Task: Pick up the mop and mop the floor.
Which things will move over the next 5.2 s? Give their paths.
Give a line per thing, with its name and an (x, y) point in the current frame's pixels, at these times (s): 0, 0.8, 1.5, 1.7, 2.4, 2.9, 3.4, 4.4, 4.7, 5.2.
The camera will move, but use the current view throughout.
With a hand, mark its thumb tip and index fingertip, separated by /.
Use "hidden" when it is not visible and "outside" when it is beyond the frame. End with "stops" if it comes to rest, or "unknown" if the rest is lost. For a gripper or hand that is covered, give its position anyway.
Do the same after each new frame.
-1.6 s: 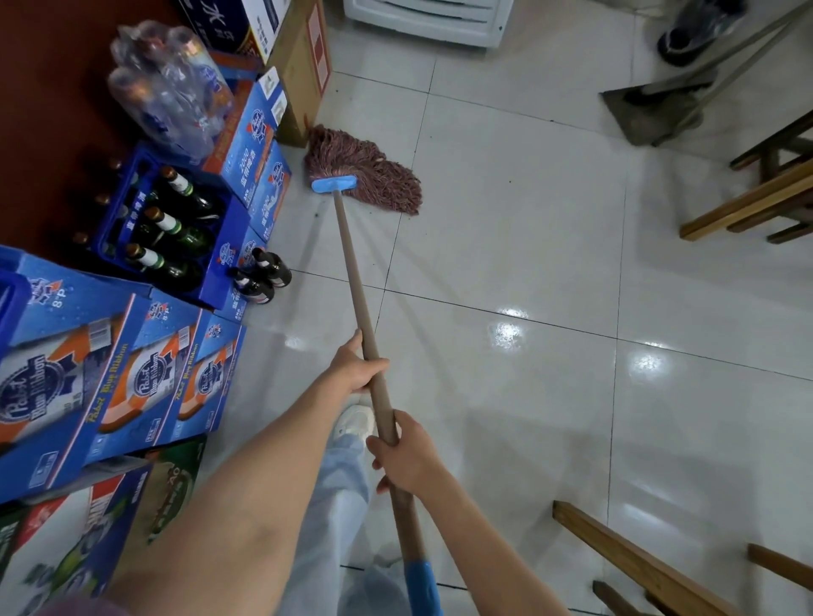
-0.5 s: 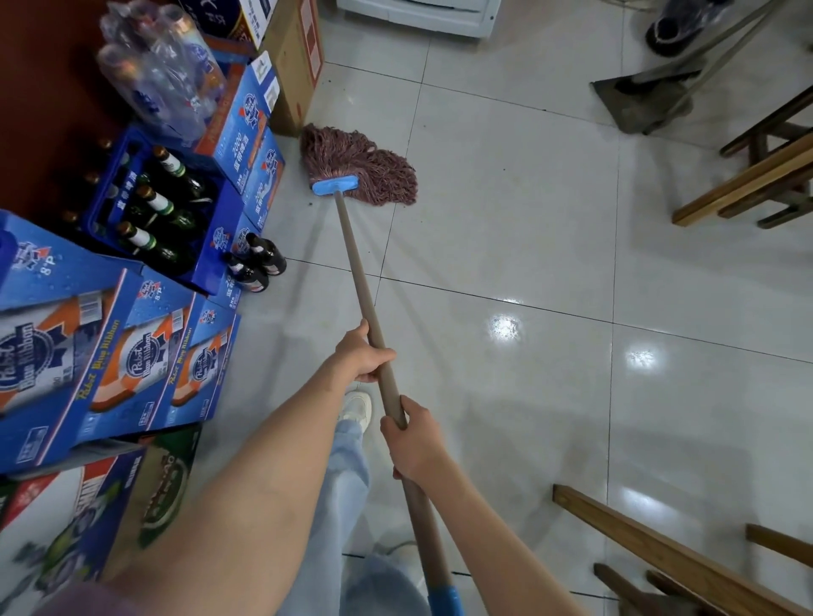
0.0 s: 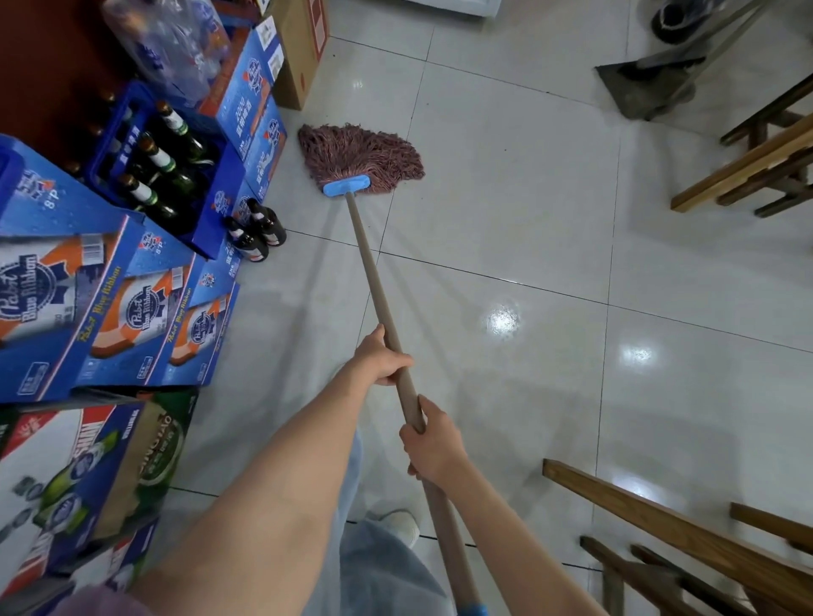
string mop with brown handle: (380, 300) (366, 261) (377, 327) (373, 313) (357, 240) (396, 346) (426, 386) (410, 217) (411, 245) (418, 384)
left hand: (407, 361)/(391, 332) (392, 321)/(363, 288) (404, 388)/(387, 358) (397, 372)/(372, 335) (381, 294)/(358, 264) (421, 403)/(397, 363) (449, 446)/(425, 402) (425, 271)/(408, 249) (428, 302)/(408, 274) (441, 452)/(421, 403)
right hand: (411, 427)/(407, 418) (386, 374)/(392, 347) (398, 462)/(395, 428) (391, 440)/(386, 415) (375, 342)/(370, 337) (418, 481)/(415, 473) (448, 540)/(449, 542) (411, 308)/(414, 304) (419, 351)/(419, 340) (435, 555)/(435, 540)

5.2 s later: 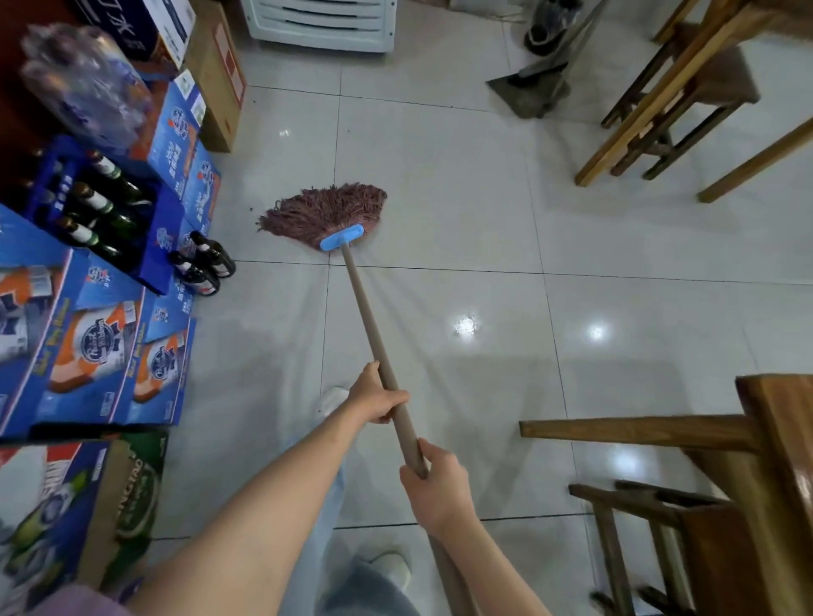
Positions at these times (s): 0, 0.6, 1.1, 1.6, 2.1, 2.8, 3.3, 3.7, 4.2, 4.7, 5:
string mop with brown handle: (373, 337) (387, 375) (381, 283) (374, 269) (379, 362) (424, 419) (437, 373) (423, 287) (404, 237) (411, 318) (426, 372)
left hand: (408, 395)/(383, 364) (415, 423)/(410, 417) (404, 325)/(398, 323) (398, 311)/(395, 312) (402, 420)/(401, 420) (444, 474)/(448, 476) (464, 421)/(449, 418) (450, 318)/(440, 327) (426, 269)/(413, 266) (429, 370)/(411, 340) (442, 424)/(421, 390)
right hand: (413, 469)/(413, 462) (413, 496)/(422, 507) (401, 369)/(412, 377) (385, 352)/(390, 358) (393, 490)/(399, 498) (445, 555)/(456, 567) (454, 489)/(464, 499) (434, 367)/(445, 374) (414, 295)/(414, 311) (433, 404)/(436, 423) (445, 475)/(450, 499)

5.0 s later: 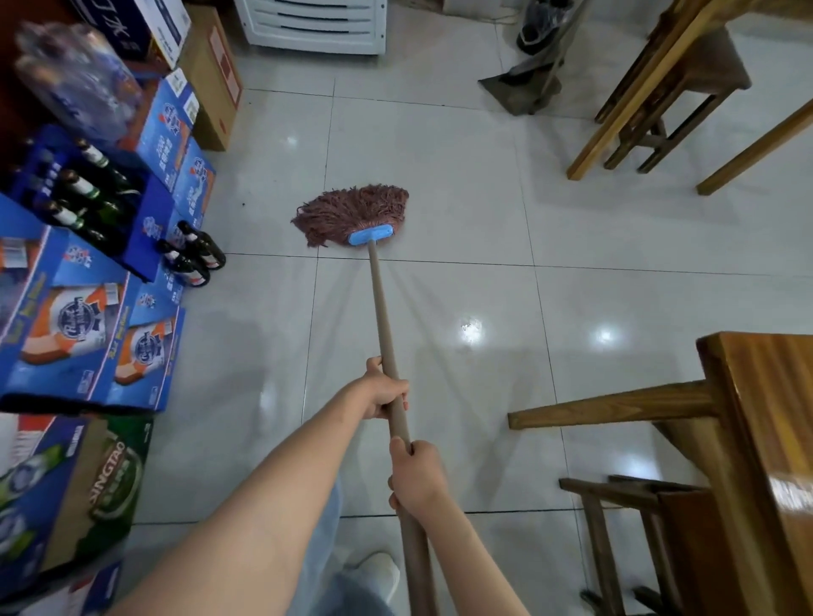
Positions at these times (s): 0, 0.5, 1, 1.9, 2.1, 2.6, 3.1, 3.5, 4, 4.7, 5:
string mop with brown handle: (385, 340) (399, 344) (364, 373) (280, 356) (264, 321) (232, 287) (225, 349) (235, 462) (242, 550) (212, 482) (215, 518)
left hand: (402, 395)/(386, 364) (416, 393)/(412, 379) (392, 419)/(391, 417) (314, 396)/(312, 397) (296, 359)/(294, 360) (262, 328)/(263, 328) (259, 393)/(259, 390) (276, 517)/(271, 497) (285, 608)/(278, 581) (249, 533)/(244, 527) (259, 561)/(250, 552)
right hand: (396, 439)/(398, 462) (410, 434)/(413, 456) (378, 479)/(383, 499) (292, 444)/(298, 466) (272, 400)/(275, 417) (230, 359)/(229, 374) (214, 449)/(218, 462) (222, 605)/outside outside (204, 611)/outside outside

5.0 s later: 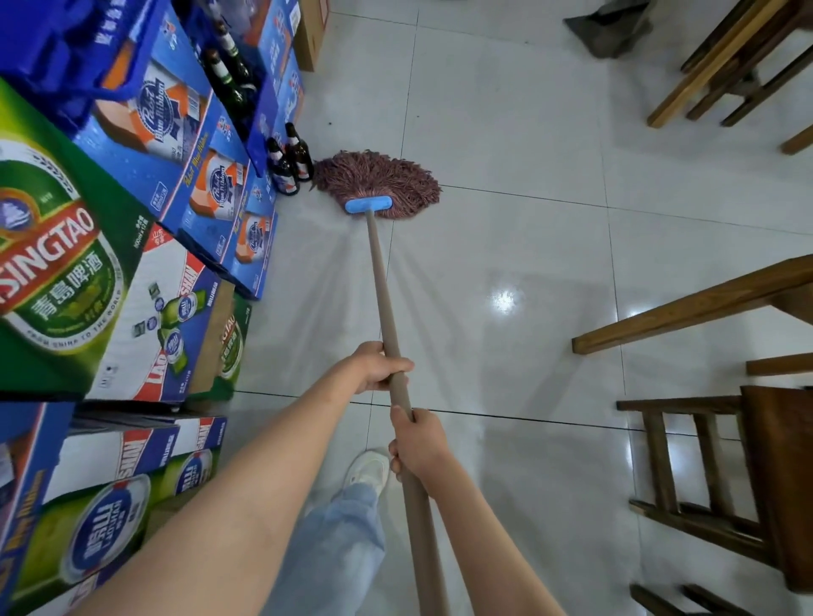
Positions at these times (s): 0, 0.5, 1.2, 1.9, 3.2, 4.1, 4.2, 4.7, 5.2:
string mop with brown handle: (386, 318) (431, 434) (454, 498) (460, 305) (531, 486) (559, 374) (562, 360) (585, 408) outside
left hand: (413, 365)/(403, 359) (457, 485)/(448, 477) (468, 544)/(459, 538) (467, 352)/(456, 349) (540, 535)/(524, 523) (558, 420)/(541, 413) (561, 406)/(545, 399) (587, 451)/(575, 443) outside
right hand: (396, 407)/(400, 426) (447, 558)/(450, 580) outside (457, 387)/(459, 403) outside (566, 468)/(572, 494) (571, 451)/(576, 474) (604, 511)/(614, 542) outside

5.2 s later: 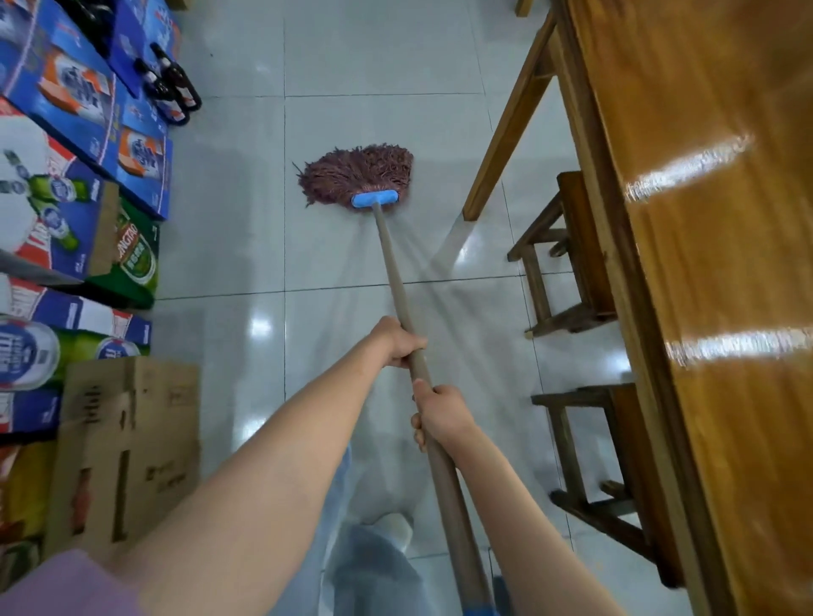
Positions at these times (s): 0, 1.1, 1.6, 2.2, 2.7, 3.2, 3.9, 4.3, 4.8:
string mop with brown handle: (399, 296) (416, 209) (418, 175) (414, 311) (357, 385) (352, 531) (349, 486) (327, 364) (297, 383)
left hand: (421, 346)/(420, 341) (429, 262)/(424, 258) (431, 224)/(425, 225) (434, 369)/(431, 365) (378, 437)/(367, 426) (382, 589)/(369, 573) (380, 543)/(374, 527) (352, 411)/(349, 404) (328, 428)/(319, 423)
right hand: (416, 380)/(417, 398) (418, 279)/(413, 295) (418, 235)/(416, 248) (426, 407)/(422, 425) (346, 493)/(339, 511) outside outside (323, 460)/(323, 476) (290, 485)/(287, 506)

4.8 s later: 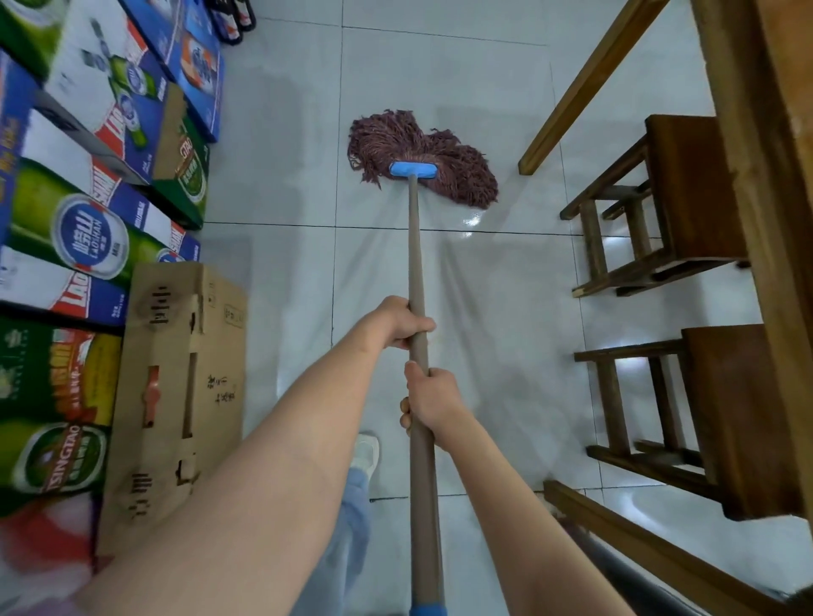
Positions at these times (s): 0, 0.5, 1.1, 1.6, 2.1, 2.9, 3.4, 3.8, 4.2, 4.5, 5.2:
string mop with brown handle: (415, 273) (394, 428) (368, 521) (351, 384) (334, 256) (309, 372) (284, 525) (276, 459) (236, 321) (234, 287) (281, 437)
left hand: (433, 327)/(426, 321) (421, 467)/(412, 463) (399, 551)/(391, 549) (380, 431)/(372, 425) (364, 312)/(356, 308) (346, 406)/(339, 408) (334, 539)/(327, 540) (324, 494)/(319, 487) (278, 362)/(274, 361) (277, 333)/(272, 334) (323, 476)/(312, 457)
right hand: (410, 368)/(411, 384) (395, 542)/(400, 572) outside (355, 501)/(359, 530) (338, 355)/(341, 371) (315, 485)/(316, 509) outside (289, 604)/outside (242, 426)/(241, 445) (241, 385)/(241, 402) (296, 570)/(300, 591)

